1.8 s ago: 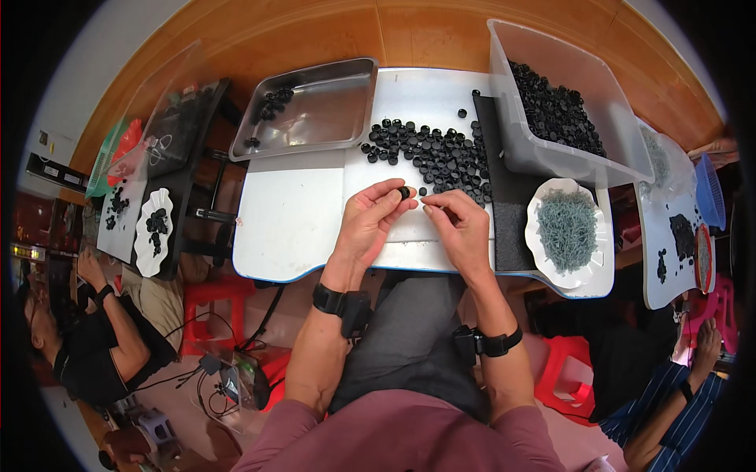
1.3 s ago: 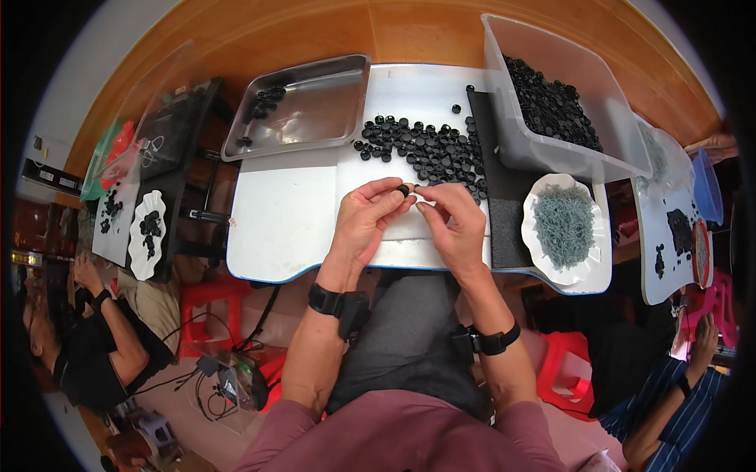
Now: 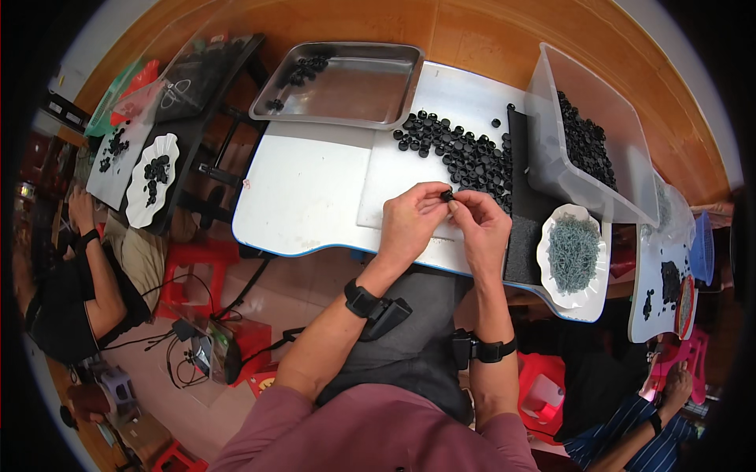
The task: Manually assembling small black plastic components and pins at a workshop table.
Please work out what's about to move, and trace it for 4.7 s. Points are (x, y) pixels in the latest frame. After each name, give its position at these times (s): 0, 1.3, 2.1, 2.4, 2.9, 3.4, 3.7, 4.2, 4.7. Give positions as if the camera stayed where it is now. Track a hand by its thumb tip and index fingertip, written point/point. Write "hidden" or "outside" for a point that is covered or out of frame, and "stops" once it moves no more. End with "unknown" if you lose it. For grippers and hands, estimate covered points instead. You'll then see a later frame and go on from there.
small black plastic cap: (446, 196) (445, 195) (443, 195) (441, 194) (437, 195) (443, 193) (431, 184) (341, 81) hidden
left hand: (446, 205)/(445, 186) (439, 200)/(446, 186) (436, 198)/(442, 185) (441, 201)/(444, 186) (442, 201)/(442, 188) (442, 200)/(441, 187) (427, 184)/(431, 175) (348, 87)/(344, 74) (441, 186)/(441, 168)
right hand: (454, 201)/(454, 195) (455, 196)/(453, 193) (450, 195)/(448, 192) (451, 196)/(447, 191) (452, 201)/(447, 194) (457, 196)/(454, 187) (459, 197)/(457, 192) (481, 196)/(480, 191) (488, 197)/(487, 189)

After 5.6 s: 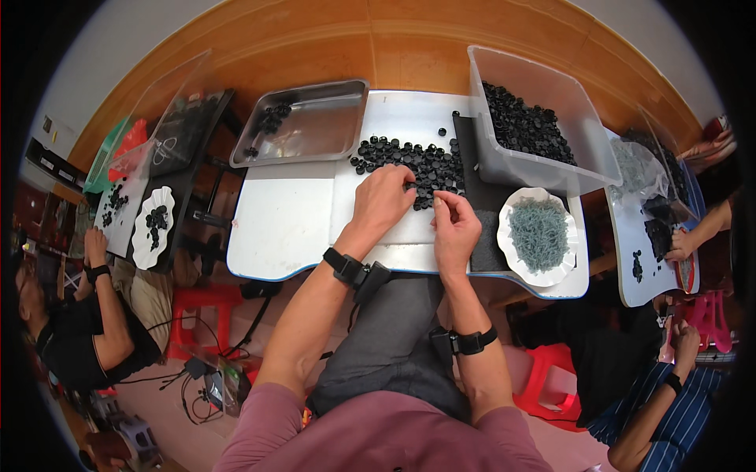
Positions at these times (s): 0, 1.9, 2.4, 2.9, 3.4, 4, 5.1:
small black plastic cap: (410, 186) hidden hidden hidden hidden hidden (389, 185)
left hand: (409, 190)/(407, 180) (388, 190)/(389, 183) stops
right hand: (436, 200)/(435, 194) (547, 228)/(550, 225) (552, 224)/(549, 219) (550, 227)/(552, 216) (551, 223)/(554, 213) (563, 234)/(565, 229) (546, 229)/(546, 225)

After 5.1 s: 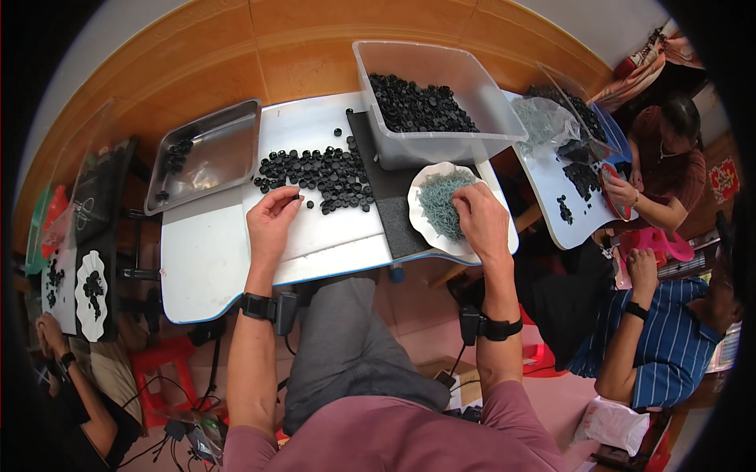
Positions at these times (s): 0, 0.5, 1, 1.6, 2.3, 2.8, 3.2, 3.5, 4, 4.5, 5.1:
small black plastic cap: (295, 197) (294, 198) (309, 205) (298, 207) (301, 204) (308, 206) (308, 210) stops
thin grey-green pin: hidden (456, 188) (321, 204) (339, 198) (328, 203) (321, 206) (319, 209) stops
left hand: (298, 203)/(296, 190) (293, 205)/(294, 191) (306, 211)/(305, 193) (301, 219)/(293, 211) (302, 211)/(298, 198) (309, 211)/(304, 196) (310, 214)/(308, 200) (312, 216)/(311, 202) stops
right hand: (460, 200)/(459, 197) (459, 192)/(458, 186) (324, 207)/(323, 201) (340, 201)/(342, 196) (331, 206)/(333, 200) (326, 211)/(328, 205) (325, 213)/(327, 208) stops

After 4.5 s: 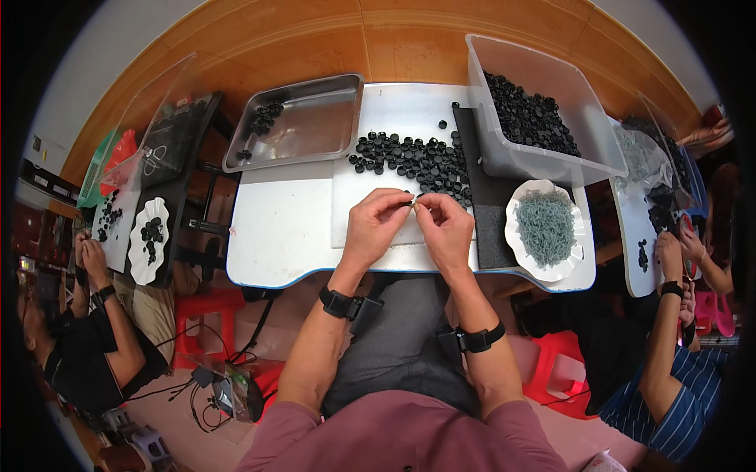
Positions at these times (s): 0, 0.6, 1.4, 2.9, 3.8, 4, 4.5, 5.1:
small black plastic cap: (409, 203) (405, 202) (409, 203) (408, 202) (377, 200) (377, 200) (398, 199) (403, 204)
left hand: (404, 209)/(409, 197) (403, 209)/(407, 196) (408, 210)/(410, 197) (405, 207)/(407, 196) (355, 193)/(352, 182) (375, 207)/(369, 192) (402, 208)/(398, 191) (402, 211)/(401, 195)

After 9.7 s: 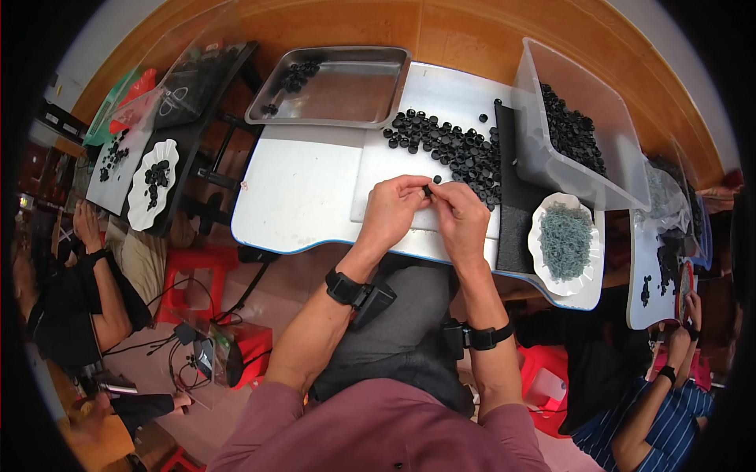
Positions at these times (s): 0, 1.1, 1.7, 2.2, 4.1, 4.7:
thin grey-green pin: hidden hidden hidden hidden (573, 227) (448, 188)
left hand: (421, 191)/(429, 182) (426, 194)/(430, 183) (404, 154)/(405, 145) (429, 178)/(429, 165) (428, 189)/(431, 178) (434, 193)/(438, 181)
right hand: (437, 194)/(435, 185) (433, 198)/(430, 186) (447, 195)/(445, 188) (475, 189)/(476, 183) (575, 233)/(575, 227) (453, 191)/(453, 187)

